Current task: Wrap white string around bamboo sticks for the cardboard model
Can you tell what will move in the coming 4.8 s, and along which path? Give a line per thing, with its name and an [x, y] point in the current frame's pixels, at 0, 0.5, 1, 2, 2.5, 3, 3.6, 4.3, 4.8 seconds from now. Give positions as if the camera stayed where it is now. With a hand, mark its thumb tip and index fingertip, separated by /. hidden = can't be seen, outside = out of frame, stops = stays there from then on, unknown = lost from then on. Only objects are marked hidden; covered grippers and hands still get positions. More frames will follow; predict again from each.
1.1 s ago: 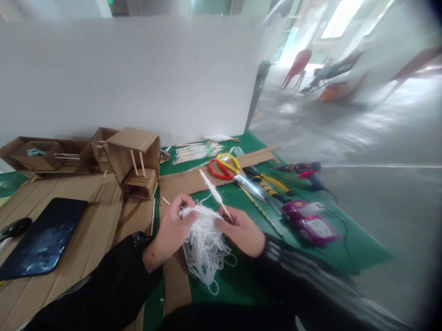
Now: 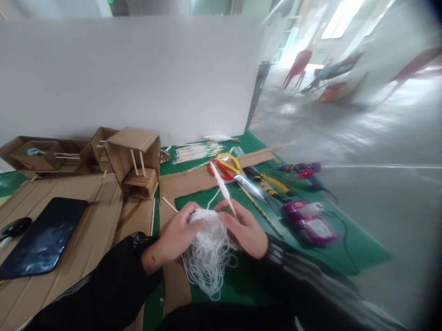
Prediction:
string-wrapped bamboo stick: [224, 190] [237, 192] [222, 193] [222, 194] [216, 199] [217, 198] [219, 195] [244, 215] [242, 220]
left hand: [207, 220]/[205, 217] [207, 214]/[204, 214] [208, 218]/[206, 216] [214, 225]/[207, 224] [208, 223]/[203, 218] [207, 218]/[204, 210] [206, 218]/[207, 213] [208, 222]/[205, 200] [207, 213]/[196, 218]
right hand: [218, 212]/[218, 212] [223, 215]/[221, 214] [216, 218]/[219, 225] [215, 218]/[220, 225] [215, 229]/[220, 230] [218, 224]/[221, 228] [217, 221]/[221, 223] [261, 226]/[250, 224] [268, 228]/[264, 230]

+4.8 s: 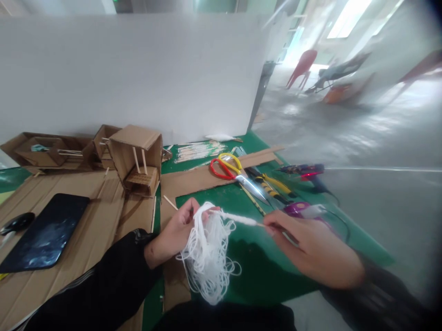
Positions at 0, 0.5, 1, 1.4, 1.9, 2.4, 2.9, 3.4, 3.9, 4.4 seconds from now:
loose bundle of white string: [209, 252] [212, 258] [212, 262] [211, 250] [214, 239] [212, 243] stops
string-wrapped bamboo stick: [243, 221] [239, 226] [223, 225] [208, 217] [196, 209] [194, 210] [193, 213] [204, 202] [197, 234] [198, 254]
left hand: [208, 213]/[197, 217] [218, 230]/[220, 216] [214, 231]/[221, 226] [199, 221]/[202, 214] [181, 213]/[183, 206] [182, 215]/[185, 208] [185, 221]/[182, 195] [178, 209]/[180, 223] [177, 206]/[179, 216] [175, 205]/[177, 215]
right hand: [270, 229]/[265, 231] [263, 230]/[260, 233] [219, 234]/[222, 209] [240, 215]/[228, 210] [263, 206]/[255, 186] [262, 205]/[252, 206] [219, 211]/[213, 212] [228, 206]/[228, 208] [221, 230]/[225, 232] [223, 244]/[226, 251]

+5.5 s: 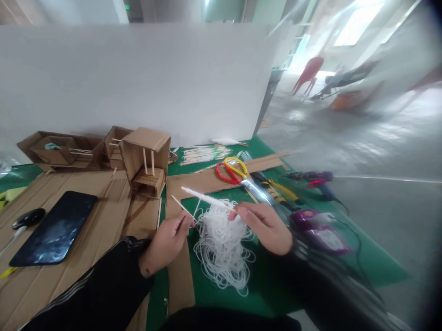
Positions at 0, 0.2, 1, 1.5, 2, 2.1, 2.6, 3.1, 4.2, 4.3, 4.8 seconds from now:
string-wrapped bamboo stick: [211, 200] [210, 198] [202, 210] [204, 205] [201, 209] [199, 211] [199, 210] [199, 209] [195, 234] [193, 236] [196, 221]
left hand: [190, 218]/[192, 229] [192, 220]/[195, 232] [199, 227]/[203, 234] [201, 228]/[204, 236] [202, 229]/[205, 237] [202, 228]/[206, 237] [202, 229]/[208, 236] [204, 230]/[208, 239] [198, 220]/[196, 234] [201, 226]/[196, 239] [200, 226]/[201, 243]
right hand: [237, 208]/[232, 221] [230, 210]/[235, 214] [223, 217]/[224, 219] [222, 217]/[222, 220] [224, 216]/[225, 220] [223, 218]/[224, 220] [221, 220]/[223, 222] [221, 222]/[225, 223] [221, 244]/[224, 243] [220, 241]/[223, 237] [217, 227]/[219, 230]

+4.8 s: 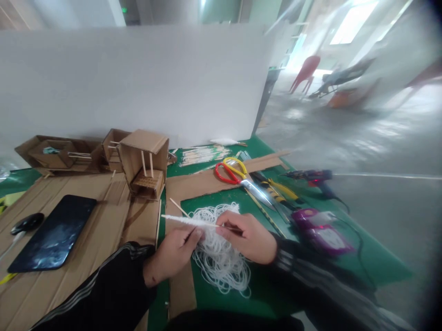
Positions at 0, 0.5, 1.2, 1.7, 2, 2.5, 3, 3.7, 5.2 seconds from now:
string-wrapped bamboo stick: [196, 222] [194, 223] [194, 219] [189, 222] [189, 222] [189, 221] stops
left hand: [200, 228]/[201, 244] [200, 230]/[203, 245] [199, 223]/[208, 234] [198, 222]/[206, 238] [198, 222]/[206, 235] [194, 219]/[204, 229] [192, 217]/[202, 227] [192, 218]/[200, 233] [191, 217]/[197, 221]
right hand: [217, 228]/[219, 231] [216, 229]/[215, 229] [217, 224]/[213, 230] [213, 227]/[208, 227] [214, 224]/[211, 227] [216, 222]/[212, 222] [216, 221]/[212, 220] [217, 221]/[213, 220] [220, 218]/[219, 222]

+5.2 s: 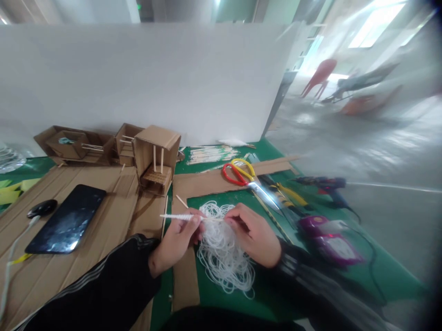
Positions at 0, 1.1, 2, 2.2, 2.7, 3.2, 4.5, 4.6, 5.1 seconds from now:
loose bundle of white string: [224, 249] [224, 249] [224, 249] [224, 249] [224, 249] [226, 247] [240, 232] [247, 225] [260, 216]
string-wrapped bamboo stick: [194, 217] [195, 219] [198, 218] [199, 219] [203, 216] [206, 216] [116, 156] [109, 156] [110, 170]
left hand: [200, 215]/[204, 219] [201, 217]/[205, 214] [202, 219]/[204, 216] [201, 220]/[204, 216] [179, 204]/[207, 212] [204, 222]/[206, 216] [133, 173]/[131, 170] [126, 172]/[122, 167] [119, 187]/[112, 178]
right hand: [229, 218]/[227, 222] [230, 217]/[226, 219] [232, 215]/[232, 223] [233, 215]/[232, 219] [237, 212]/[235, 213] [234, 215]/[235, 205] [262, 197]/[259, 200] [271, 193]/[268, 196] [269, 210]/[262, 190]

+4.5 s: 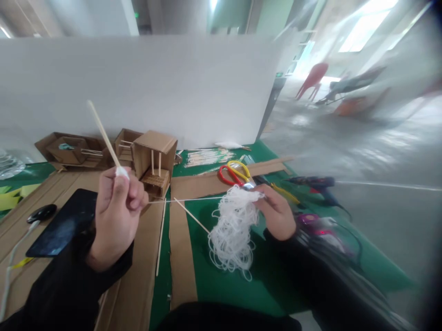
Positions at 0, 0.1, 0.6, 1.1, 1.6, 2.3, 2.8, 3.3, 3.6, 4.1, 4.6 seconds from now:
loose bundle of white string: [233, 230] [240, 223] [251, 214] [247, 207] [227, 213] [225, 154] [220, 210] [217, 147] [212, 139] hidden hidden
string-wrapped bamboo stick: [116, 161] [110, 161] [110, 174] [147, 189] [241, 187] [243, 135] hidden hidden hidden hidden hidden
left hand: [131, 176]/[130, 173] [125, 175]/[122, 171] [119, 190]/[112, 182] [152, 209]/[151, 197] [216, 209]/[219, 200] [198, 189]/[201, 193] [192, 186]/[195, 193] [192, 195]/[195, 194] [170, 194]/[163, 182] [165, 188]/[147, 169] [166, 191]/[153, 180]
right hand: [254, 197]/[251, 199] [263, 193]/[261, 196] [262, 209]/[255, 190] [253, 206]/[244, 202] [221, 193]/[221, 187] [226, 138]/[225, 136] [217, 204]/[210, 199] [216, 153]/[218, 153] [211, 144]/[211, 139] [192, 138]/[190, 126] [178, 128]/[173, 122]

